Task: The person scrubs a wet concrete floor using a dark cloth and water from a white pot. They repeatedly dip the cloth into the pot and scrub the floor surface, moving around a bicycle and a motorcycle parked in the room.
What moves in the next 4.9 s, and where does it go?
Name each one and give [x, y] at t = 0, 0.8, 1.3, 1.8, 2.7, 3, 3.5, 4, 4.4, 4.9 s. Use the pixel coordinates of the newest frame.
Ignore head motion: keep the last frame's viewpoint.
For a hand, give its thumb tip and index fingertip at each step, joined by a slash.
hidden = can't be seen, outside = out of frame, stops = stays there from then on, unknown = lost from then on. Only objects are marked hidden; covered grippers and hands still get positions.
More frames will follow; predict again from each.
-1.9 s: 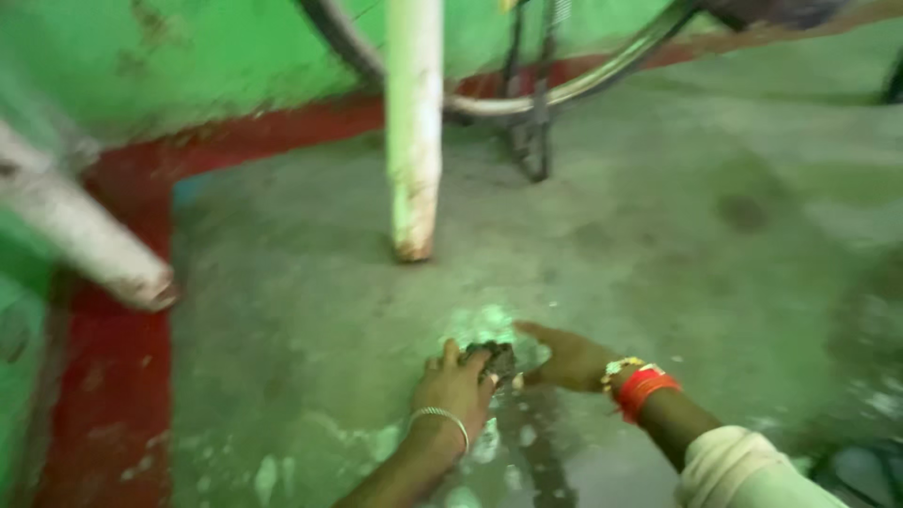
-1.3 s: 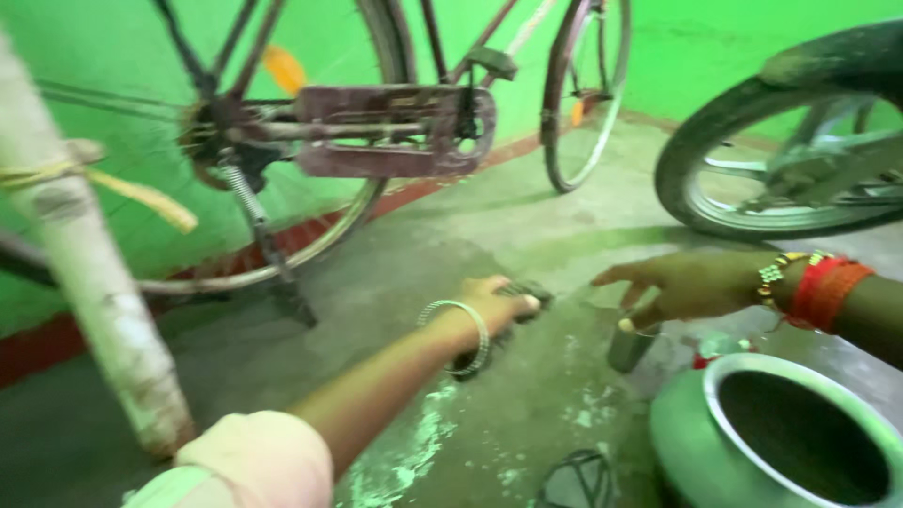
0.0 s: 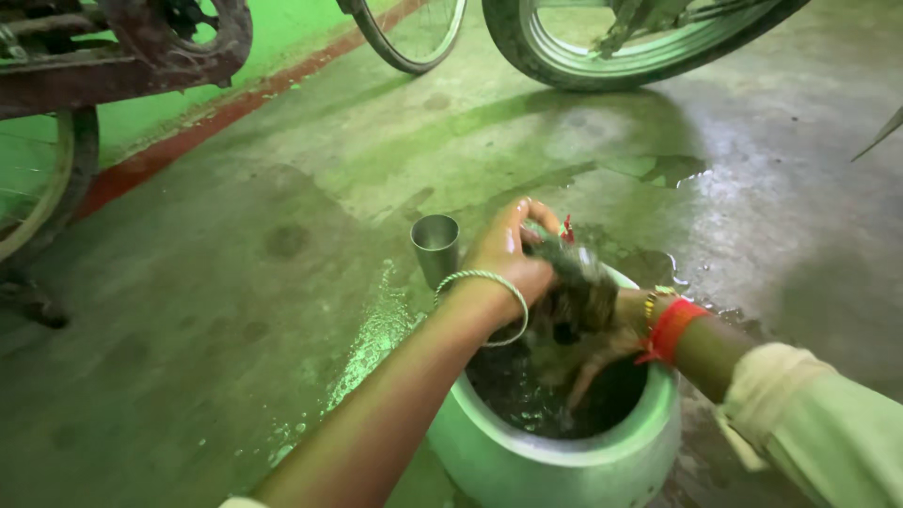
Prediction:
dark wet cloth: [571, 289] [599, 331] [380, 313] [195, 476] [168, 472] [201, 490] [131, 452] [169, 456] [112, 490] [217, 441]
dark oval scrub brush: [343, 485] [343, 485] [343, 485] outside [545, 374] hidden hidden hidden hidden hidden
left hand: [550, 272]/[555, 237] [574, 276]/[572, 283] [349, 241]/[365, 252] [218, 468]/[204, 445] [389, 346]/[406, 332] [254, 445]/[246, 416] [97, 377]/[100, 358] [249, 419]/[181, 405] [116, 457]/[55, 448] [267, 431]/[258, 412]
right hand: [550, 272]/[528, 315] [605, 285]/[584, 292] [416, 285]/[419, 273] outside/[283, 469] [565, 400]/[539, 320] [442, 326]/[457, 333] [233, 453]/[238, 412] [332, 418]/[298, 347] [342, 428]/[307, 340] [341, 417]/[306, 336]

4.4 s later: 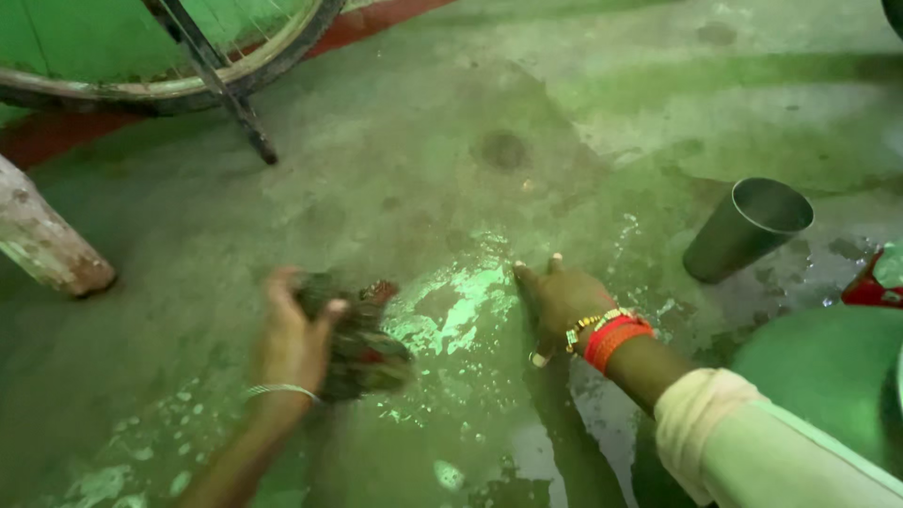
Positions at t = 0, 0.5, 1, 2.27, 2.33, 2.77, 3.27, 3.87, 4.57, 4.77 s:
dark wet cloth: [353, 343] [462, 339] [336, 281] [453, 367] [391, 335] [448, 242] [379, 319] [386, 367] [205, 291] [228, 263]
left hand: [337, 306]/[289, 277] [472, 338]/[457, 314] [338, 255]/[299, 246] [456, 360]/[469, 339] [395, 324]/[402, 310] [444, 252]/[449, 227] [378, 296]/[395, 290] [408, 369]/[422, 348] [242, 282]/[262, 245] [244, 275]/[253, 237]
right hand: [546, 367]/[520, 259] [548, 356]/[521, 255] [557, 364]/[564, 247] [571, 312]/[581, 254] [570, 319]/[582, 254] [563, 328]/[570, 261] [539, 346]/[516, 264] [523, 349]/[485, 280] [441, 349]/[403, 307] [408, 348]/[374, 279]

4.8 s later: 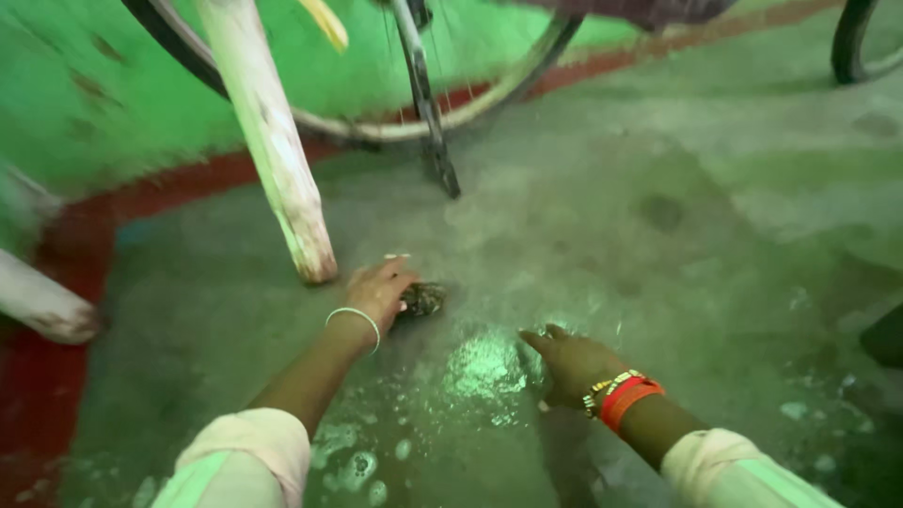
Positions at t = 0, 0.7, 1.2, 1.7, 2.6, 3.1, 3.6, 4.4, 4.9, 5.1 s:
dark wet cloth: [415, 299] [508, 454] [412, 381] [357, 366] [294, 396] [210, 383] [347, 472] [274, 460] [80, 409] [101, 432]
left hand: [405, 310]/[418, 277] [472, 445]/[494, 415] [389, 420]/[404, 389] [344, 368]/[326, 337] [320, 412]/[308, 378] [234, 387]/[219, 356] [339, 486]/[352, 446] [275, 480]/[282, 434] [70, 442]/[74, 400] [101, 460]/[106, 422]
right hand: [550, 409]/[520, 334] [551, 425]/[520, 353] [553, 449]/[522, 363] [472, 471]/[465, 371] [477, 475]/[473, 378] [401, 476]/[407, 380] [421, 493]/[415, 394] outside/[327, 412] outside/[231, 423] outside/[231, 428]

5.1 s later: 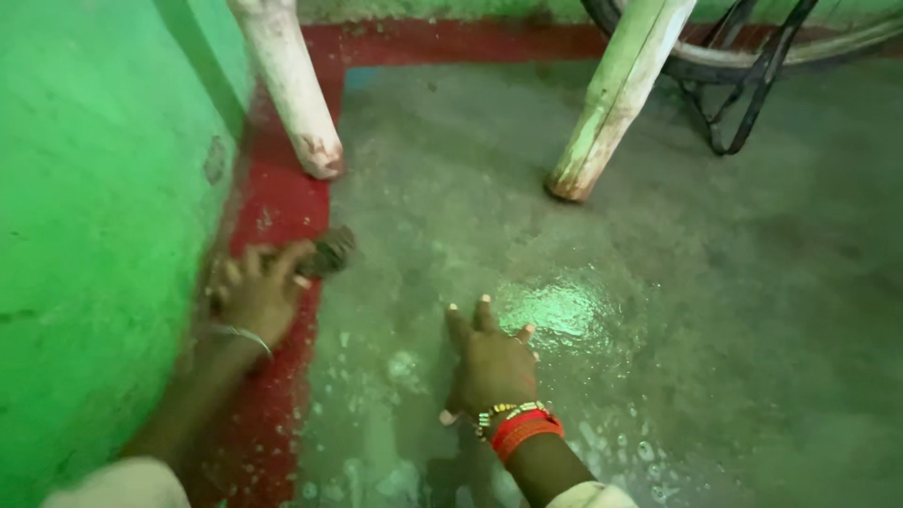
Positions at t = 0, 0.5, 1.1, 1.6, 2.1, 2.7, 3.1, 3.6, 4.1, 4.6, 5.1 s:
dark wet cloth: [303, 261] [304, 278] [443, 389] [348, 287] [255, 302] [321, 279] [513, 341] outside outside outside outside
left hand: [302, 288]/[308, 252] [287, 286]/[303, 264] [428, 399]/[423, 363] [374, 317]/[377, 270] [280, 319]/[278, 276] [340, 303]/[329, 263] [542, 384]/[536, 342] outside outside outside outside
right hand: [450, 424]/[453, 304] [480, 433]/[468, 319] [524, 437]/[482, 340] [541, 416]/[494, 338] [547, 448]/[491, 326] [669, 436]/[673, 330] [657, 440]/[665, 347] outside outside outside outside

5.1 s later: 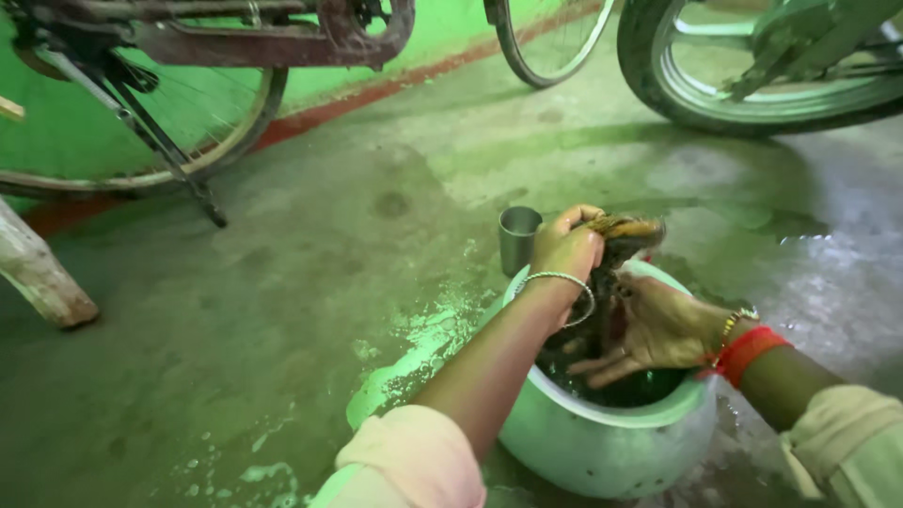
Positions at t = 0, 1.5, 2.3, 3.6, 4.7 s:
dark wet cloth: [607, 268] [530, 233] [294, 312] [150, 357] [305, 439]
left hand: [593, 242]/[607, 233] [500, 216]/[506, 235] [267, 283]/[239, 277] [200, 338]/[176, 326] [294, 457]/[318, 409]
right hand: [609, 263]/[571, 308] [532, 203]/[524, 216] [347, 329]/[351, 276] [359, 347]/[359, 285] [363, 414]/[377, 358]

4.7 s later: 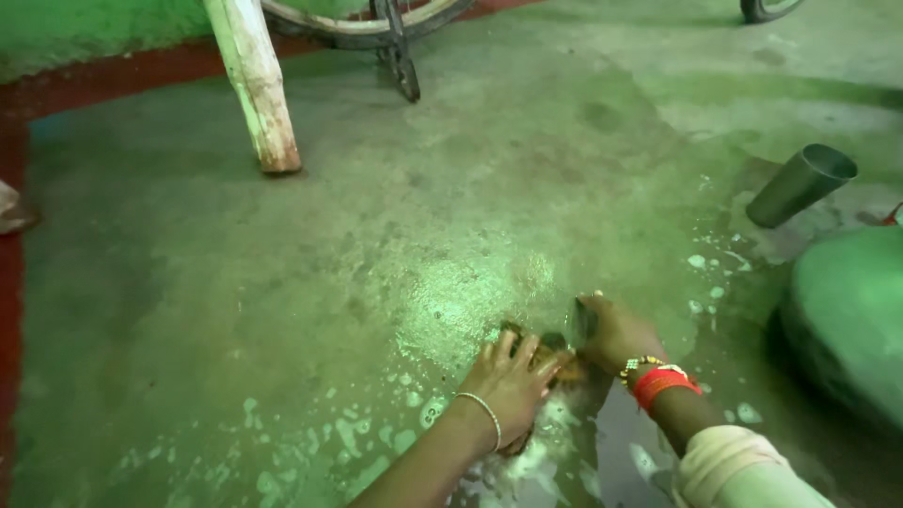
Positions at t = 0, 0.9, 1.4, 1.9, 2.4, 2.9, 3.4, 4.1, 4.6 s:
dark wet cloth: [539, 367] [448, 365] [378, 344] [132, 361] [384, 424] [319, 424] [262, 362] outside [38, 502]
left hand: [527, 384]/[552, 338] [439, 398]/[454, 365] [363, 371]/[377, 362] [168, 382]/[184, 338] [404, 452]/[419, 405] [248, 363]/[241, 336] [287, 372]/[289, 326] outside outside/[43, 497]
right hand: [573, 352]/[584, 293] [529, 414]/[548, 347] [527, 430]/[530, 320] [468, 454]/[470, 337] [452, 429]/[462, 346] [500, 482]/[472, 373] [336, 477]/[355, 357] [300, 497]/[312, 350] [328, 486]/[313, 374]

